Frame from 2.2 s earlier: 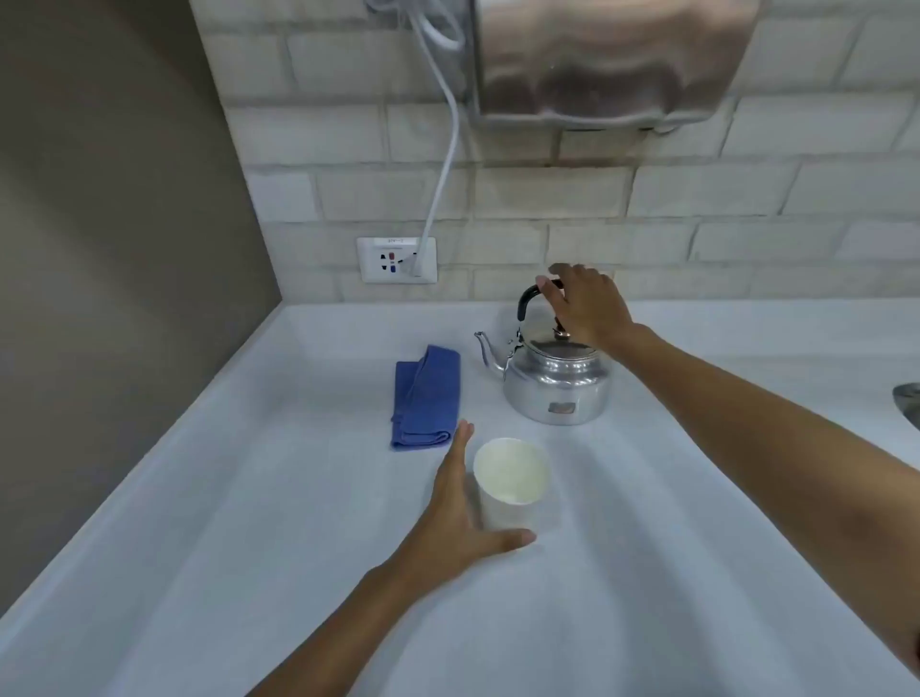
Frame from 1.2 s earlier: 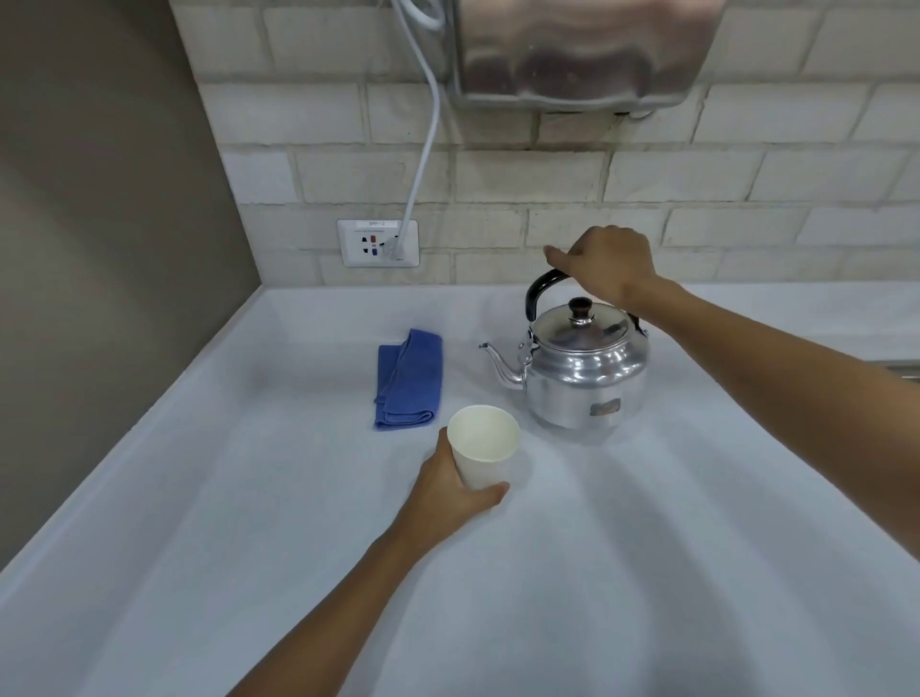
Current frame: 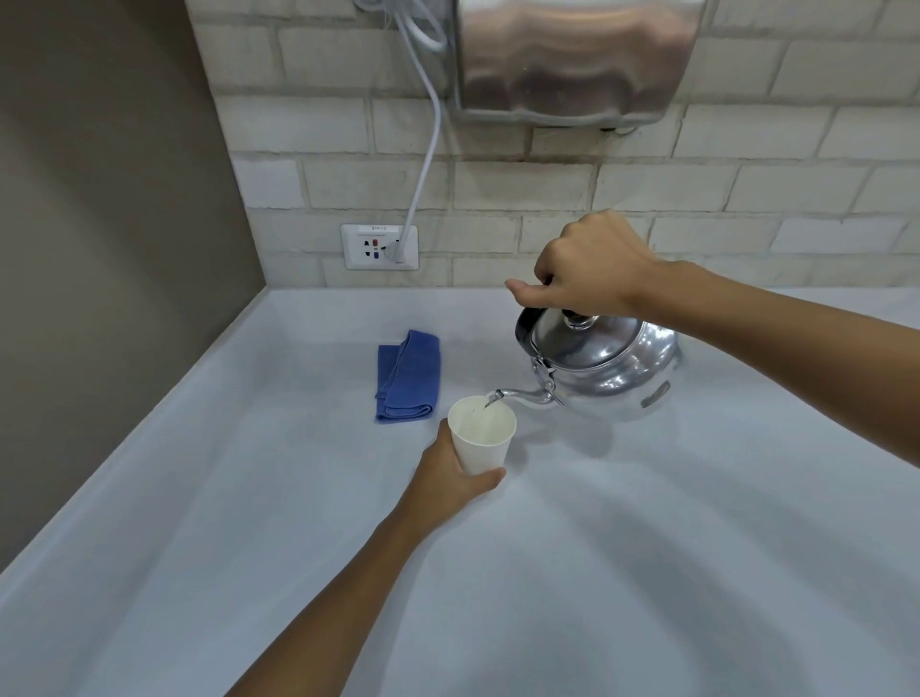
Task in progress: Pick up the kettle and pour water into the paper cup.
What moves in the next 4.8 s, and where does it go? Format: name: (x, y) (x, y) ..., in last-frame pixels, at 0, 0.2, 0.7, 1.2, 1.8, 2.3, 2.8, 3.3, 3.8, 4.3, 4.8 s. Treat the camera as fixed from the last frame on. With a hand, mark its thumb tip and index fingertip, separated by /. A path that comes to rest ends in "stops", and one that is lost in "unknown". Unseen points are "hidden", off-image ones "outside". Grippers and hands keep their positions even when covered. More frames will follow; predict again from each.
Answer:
silver kettle with black handle: (605, 361) (608, 359) (613, 352) (619, 350) (625, 347) (627, 348) (627, 348) (618, 357) (609, 372) (594, 377) (551, 362)
right hand: (513, 276)/(582, 277) (517, 276)/(585, 275) (517, 272)/(588, 271) (518, 269)/(591, 269) (522, 269)/(593, 267) (523, 266)/(595, 264) (523, 264)/(596, 264) (524, 270)/(596, 272) (533, 274)/(598, 286) (580, 258)/(614, 277) (550, 263)/(571, 279)

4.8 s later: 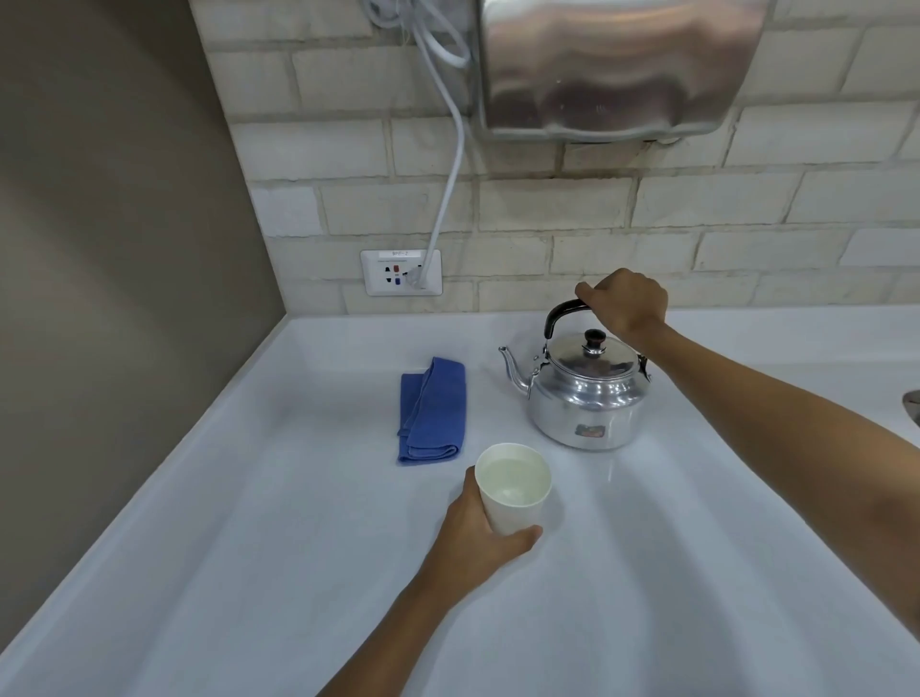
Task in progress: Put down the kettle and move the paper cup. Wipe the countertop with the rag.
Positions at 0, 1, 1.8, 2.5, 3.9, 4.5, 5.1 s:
folded blue rag: (433, 412) (433, 412) (434, 411) (446, 470) (423, 593) (419, 591) (459, 664)
left hand: (546, 532)/(503, 466) (526, 570)/(497, 468) (445, 394)/(430, 372) (463, 457)/(485, 429) (438, 569)/(428, 510) (438, 565)/(432, 511) (484, 626)/(466, 555)
right hand: (586, 290)/(612, 308) (581, 489)/(596, 448) (578, 506)/(603, 459) (578, 506)/(599, 460) stops

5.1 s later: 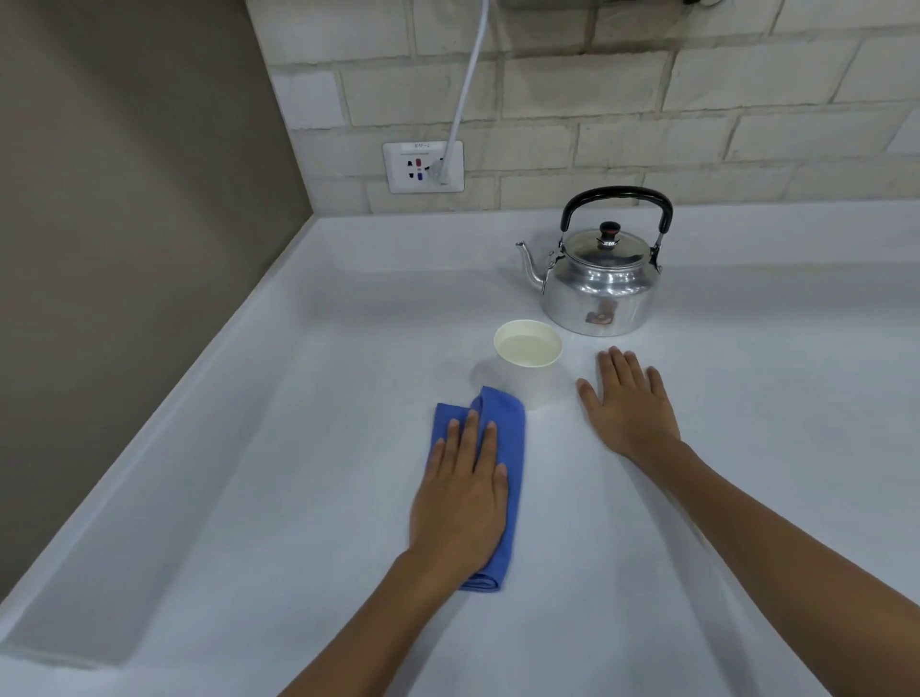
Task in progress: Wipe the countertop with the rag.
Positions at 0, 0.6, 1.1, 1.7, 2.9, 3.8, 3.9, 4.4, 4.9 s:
folded blue rag: (477, 487) (464, 498) (522, 507) (521, 506) (688, 422) (590, 389) (590, 387) (686, 391) (645, 468)
left hand: (499, 461)/(485, 410) (490, 467)/(465, 421) (490, 432)/(478, 389) (442, 415)/(425, 381) stops
right hand: (584, 383)/(607, 351) (584, 382)/(607, 351) (598, 383)/(610, 357) (481, 479)/(501, 424) (660, 399)/(668, 364) (554, 378)/(544, 345) (554, 375)/(543, 344) (663, 376)/(659, 342) (616, 450)/(611, 402)

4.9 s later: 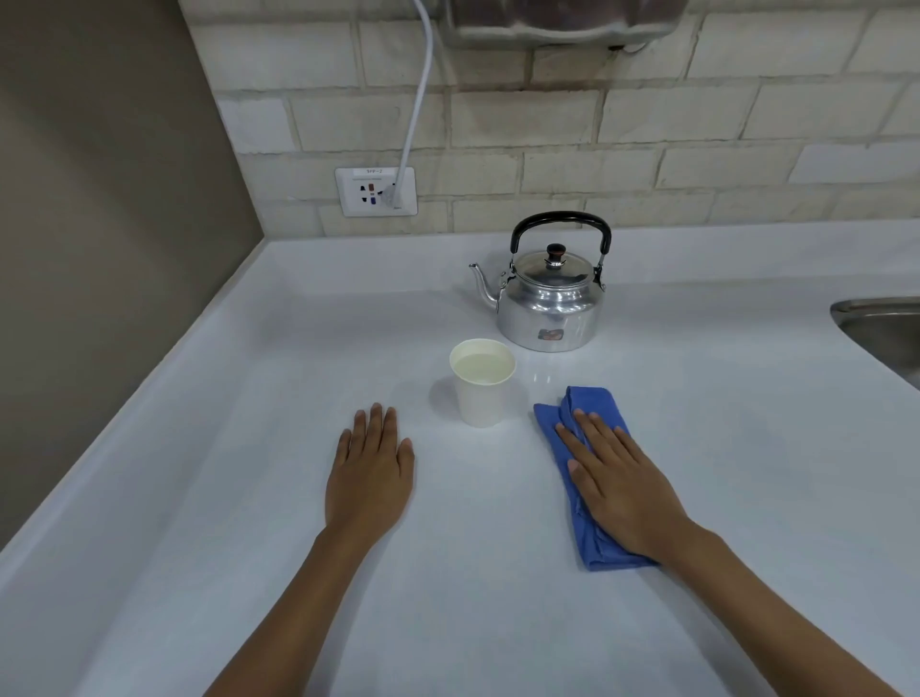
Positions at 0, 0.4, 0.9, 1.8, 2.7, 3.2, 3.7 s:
folded blue rag: (598, 477) (630, 436) (547, 508) (503, 527) (388, 485) (412, 396) (428, 363)
left hand: (401, 439)/(383, 402) (402, 439)/(384, 403) (401, 440)/(383, 403) (524, 495)/(509, 441) (407, 450)/(402, 406) (440, 377)/(447, 349) (450, 346)/(453, 322)
right hand: (571, 462)/(564, 415) (599, 418)/(607, 386) (510, 466)/(519, 419) (588, 403)/(597, 374) (588, 405)/(597, 372) (589, 397)/(598, 372) (583, 398)/(597, 368)

